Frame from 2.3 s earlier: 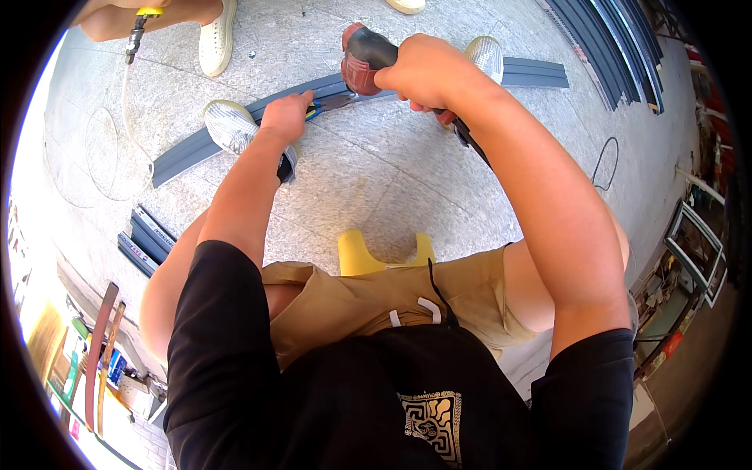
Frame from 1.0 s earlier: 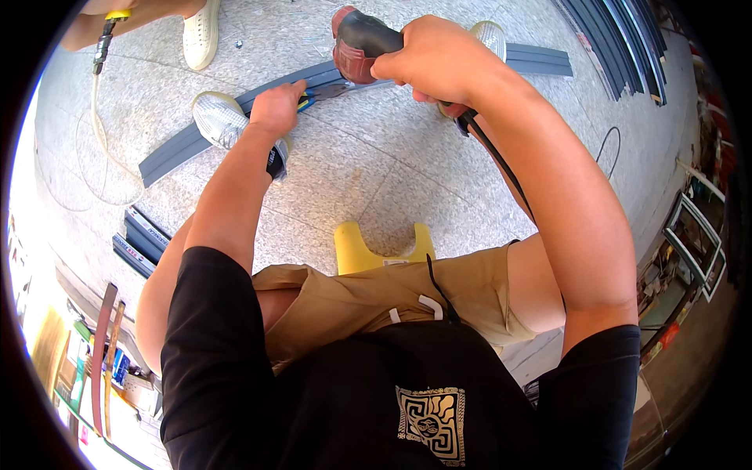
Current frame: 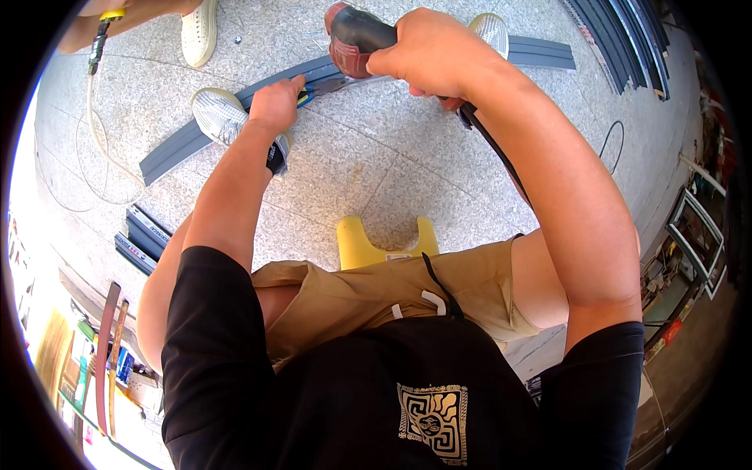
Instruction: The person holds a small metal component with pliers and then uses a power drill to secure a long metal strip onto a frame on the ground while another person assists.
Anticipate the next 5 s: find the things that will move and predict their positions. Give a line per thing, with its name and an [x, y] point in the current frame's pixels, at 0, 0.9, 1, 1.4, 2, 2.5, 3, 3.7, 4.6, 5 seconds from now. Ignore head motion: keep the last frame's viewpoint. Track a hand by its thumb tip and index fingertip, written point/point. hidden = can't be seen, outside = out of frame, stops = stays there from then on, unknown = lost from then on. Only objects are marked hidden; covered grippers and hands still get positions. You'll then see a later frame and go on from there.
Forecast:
red and black power drill: [356, 40] [355, 42] [355, 42] [355, 42] [349, 45] [347, 52] stops
right hand: [381, 68]/[416, 80] [380, 70]/[415, 80] [379, 70]/[413, 80] [379, 67]/[414, 78] [381, 65]/[401, 64] [389, 68]/[393, 54] [391, 66]/[397, 56] [387, 64]/[402, 55] [385, 66]/[396, 59] [388, 64]/[395, 60]

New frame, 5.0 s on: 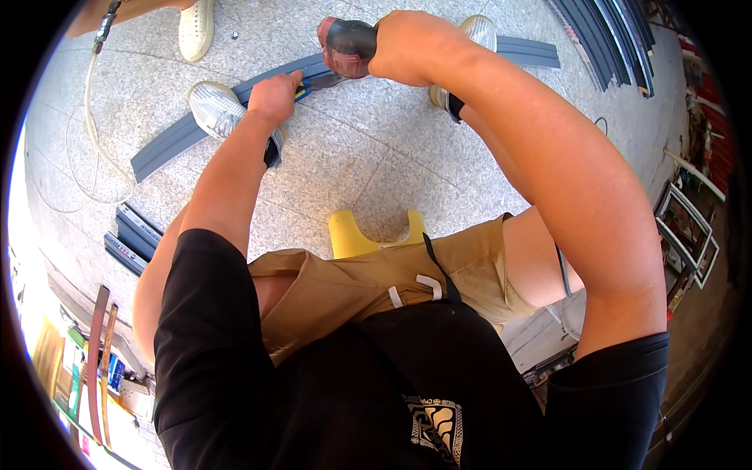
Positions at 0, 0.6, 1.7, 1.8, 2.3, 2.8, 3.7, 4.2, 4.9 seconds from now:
red and black power drill: [347, 46] [349, 45] [349, 49] [350, 49] [353, 46] [354, 46] [364, 39] [559, 106] [469, 172]
right hand: [387, 58]/[393, 55] [384, 59]/[392, 54] [391, 61]/[394, 57] [391, 60]/[394, 54] [391, 57]/[399, 56] [395, 59]/[402, 56] [401, 59]/[418, 59] [606, 181]/[595, 160] [502, 214]/[502, 214]

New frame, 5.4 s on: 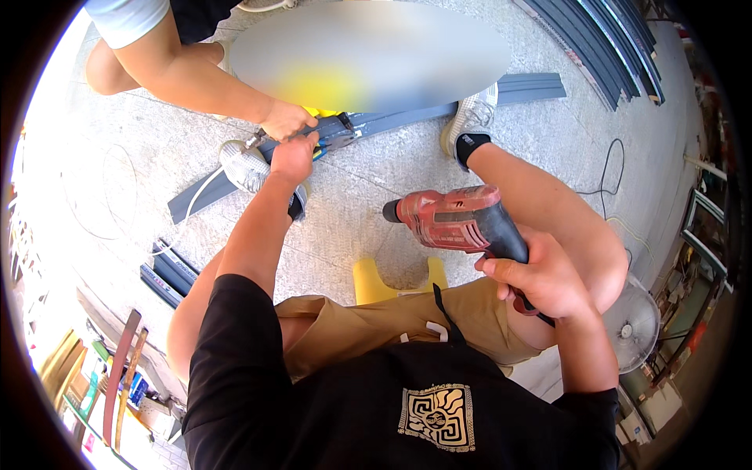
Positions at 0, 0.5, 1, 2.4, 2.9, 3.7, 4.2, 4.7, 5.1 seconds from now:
red and black power drill: [456, 221] [450, 226] [450, 227] [446, 232] [442, 244] [439, 236] stops
blue and yellow handled pliers: [328, 146] [333, 151] [337, 140] [324, 147] [326, 170] [333, 161] stops
left hand: [303, 150]/[309, 143] [319, 147]/[322, 140] [327, 135]/[323, 132] [306, 150]/[308, 128] [309, 177]/[312, 164] [325, 170]/[325, 163] [333, 170]/[331, 170] [334, 167]/[334, 166] [334, 164]/[335, 162]
right hand: [486, 260]/[492, 256] [475, 260]/[478, 257] [475, 253]/[471, 262] [475, 276]/[470, 254] [470, 285]/[465, 257] [469, 275]/[465, 251] [471, 276]/[465, 246] stops

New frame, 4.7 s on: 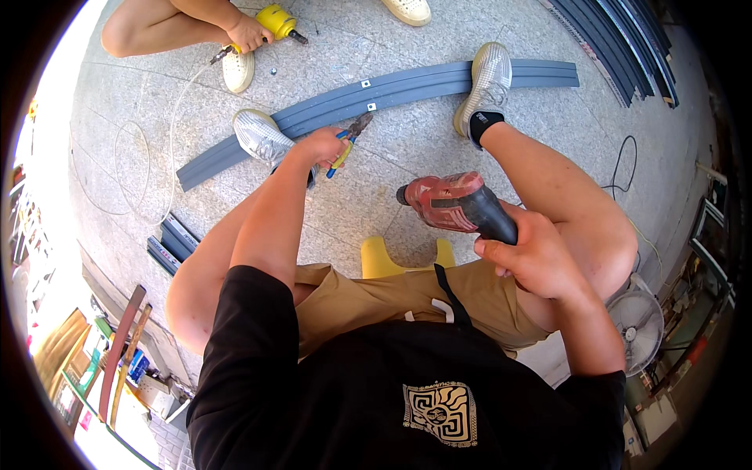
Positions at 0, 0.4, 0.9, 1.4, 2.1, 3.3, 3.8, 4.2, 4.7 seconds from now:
red and black power drill: [452, 203] [452, 204] [453, 203] [453, 204] [453, 204] [451, 205] [454, 205] [452, 204] [613, 226]
blue and yellow handled pliers: [349, 135] [350, 133] [343, 125] [345, 122] [349, 123] [323, 114] [340, 126] [357, 152] [372, 168]
left hand: [348, 142]/[349, 142] [348, 139]/[350, 138] [349, 144]/[339, 119] [338, 137]/[337, 114] [345, 137]/[335, 121] [314, 134]/[309, 116] [330, 144]/[327, 125] [349, 169]/[344, 151] [319, 137]/[314, 115]
right hand: [482, 244]/[477, 213] [482, 245]/[476, 214] [482, 245]/[477, 211] [480, 245]/[478, 210] [483, 244]/[477, 210] [481, 246]/[475, 208] [482, 244]/[477, 212] [480, 245]/[476, 212] [623, 287]/[612, 265]

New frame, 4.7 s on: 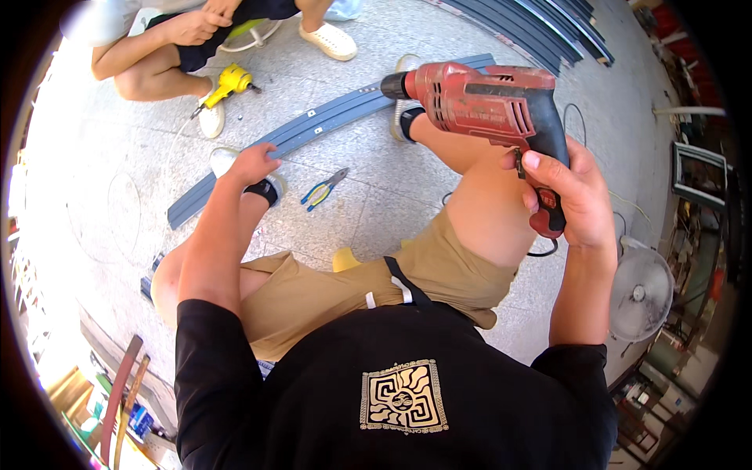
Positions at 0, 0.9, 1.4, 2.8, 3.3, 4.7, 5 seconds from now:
red and black power drill: [488, 106] [518, 263] [505, 260] hidden hidden hidden hidden
long gray metal strip: [315, 121] [315, 121] [315, 121] [315, 121] [316, 126] [321, 150] [320, 145]
left hand: [278, 162]/[273, 146] [180, 200]/[179, 188] [213, 167]/[208, 150] [321, 134]/[311, 108] [302, 155]/[293, 118] [297, 157]/[298, 152] [293, 150]/[293, 147]
right hand: [530, 149]/[519, 148] [512, 275]/[506, 265] [494, 269]/[488, 265] [565, 170]/[563, 156] [561, 166]/[560, 152] [550, 157]/[552, 144] [551, 158]/[551, 143]

